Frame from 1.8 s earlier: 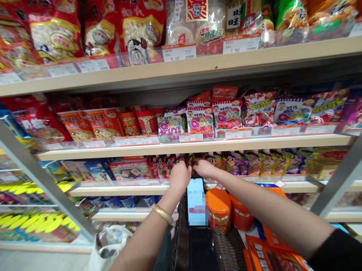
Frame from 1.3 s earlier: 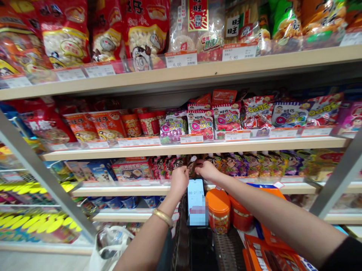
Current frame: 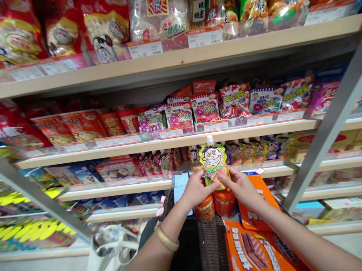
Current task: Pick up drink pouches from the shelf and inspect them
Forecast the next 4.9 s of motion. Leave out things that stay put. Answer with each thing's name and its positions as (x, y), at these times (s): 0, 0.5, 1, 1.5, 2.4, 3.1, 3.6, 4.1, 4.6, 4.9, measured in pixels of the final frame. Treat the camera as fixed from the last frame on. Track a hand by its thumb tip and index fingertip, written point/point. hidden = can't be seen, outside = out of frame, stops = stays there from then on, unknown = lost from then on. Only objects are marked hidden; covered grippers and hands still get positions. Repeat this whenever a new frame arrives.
green drink pouch with cartoon face: (213, 163) (211, 163) (211, 163) (212, 163) (223, 159) (206, 162) stops
left hand: (222, 186)/(217, 173) (220, 185)/(214, 174) (219, 185)/(214, 174) (219, 185)/(214, 173) (222, 186)/(217, 166) (218, 186)/(214, 171) (215, 181)/(209, 168) stops
right hand: (218, 176)/(215, 172) (217, 181)/(213, 170) (217, 183)/(213, 172) (217, 183)/(214, 172) (222, 177)/(227, 169) (219, 189)/(210, 172) (219, 191)/(207, 181) stops

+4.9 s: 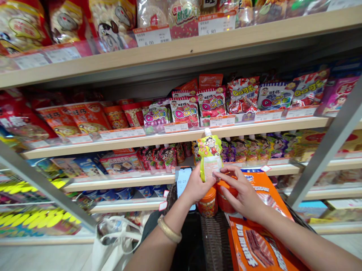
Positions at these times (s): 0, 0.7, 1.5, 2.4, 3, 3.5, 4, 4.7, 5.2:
green drink pouch with cartoon face: (210, 155) (231, 158) (223, 169) (205, 158) (185, 155) (186, 152) hidden hidden hidden
left hand: (221, 177)/(214, 163) (221, 184)/(223, 159) (218, 179)/(215, 166) (192, 160)/(198, 150) (180, 159)/(181, 160) (186, 162)/(188, 161) (179, 161)/(179, 163) (183, 158)/(183, 150) (173, 163)/(177, 158)
right hand: (224, 186)/(214, 174) (222, 178)/(221, 176) (230, 176)/(233, 159) (218, 164)/(206, 156) (191, 156)/(194, 158) (186, 160)/(185, 160) (181, 158)/(182, 155) stops

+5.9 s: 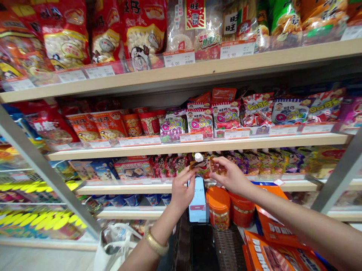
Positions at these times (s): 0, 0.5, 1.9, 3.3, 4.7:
yellow drink pouch with winking face: (201, 166) (233, 170) (228, 172) (230, 173) (243, 165)
left hand: (194, 176)/(202, 169) (223, 179)/(217, 164) (239, 197)/(229, 180) (239, 205)/(229, 181) (236, 189)/(236, 179)
right hand: (210, 174)/(208, 164) (238, 182)/(232, 177) (236, 192)/(230, 178) (239, 188)/(231, 178) (243, 182)/(244, 175)

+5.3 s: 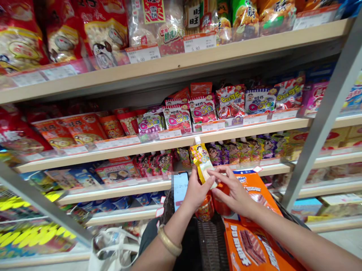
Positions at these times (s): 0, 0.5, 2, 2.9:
yellow drink pouch with winking face: (203, 161) (202, 163) (216, 164) (210, 178)
left hand: (214, 176)/(206, 166) (208, 178)/(205, 163) (216, 181)/(205, 159) (212, 183)/(213, 174)
right hand: (214, 188)/(208, 173) (216, 189)/(208, 175) (218, 179)/(214, 172) (225, 183)/(222, 172)

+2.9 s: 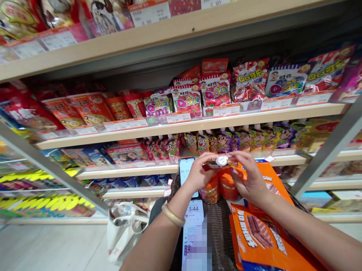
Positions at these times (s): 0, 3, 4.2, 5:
yellow drink pouch with winking face: (219, 163) hidden (192, 142) (192, 142)
pink drink pouch with cartoon face: (173, 148) (170, 149) (220, 148) (218, 148)
left hand: (220, 169)/(221, 160) (168, 152)/(166, 149) (213, 143)/(213, 143) (222, 164)/(218, 156)
right hand: (235, 169)/(236, 157) (176, 146)/(172, 138) (222, 155)/(225, 159) (219, 169)/(220, 163)

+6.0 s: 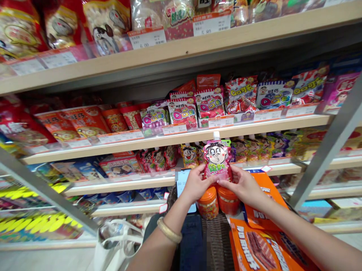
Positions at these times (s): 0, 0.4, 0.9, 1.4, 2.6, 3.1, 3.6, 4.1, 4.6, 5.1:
pink drink pouch with cartoon face: (217, 160) (217, 159) (223, 159) (212, 159) (212, 159) (216, 160) (224, 163) (217, 174) (216, 181) (218, 182)
left hand: (221, 177)/(217, 168) (215, 171)/(218, 168) (217, 175)/(216, 168) (222, 181)/(218, 164) (214, 179)/(212, 164) (220, 181)/(213, 159) (220, 181)/(211, 157) (222, 183)/(222, 171) (219, 185)/(220, 177) (219, 183)/(220, 178)
right hand: (218, 181)/(217, 171) (219, 180)/(218, 171) (221, 177)/(227, 168) (220, 186)/(215, 166) (222, 188)/(211, 176) (224, 181)/(219, 168) (227, 175)/(224, 174) (231, 183)/(232, 171) (231, 190)/(219, 191) (230, 189)/(220, 179)

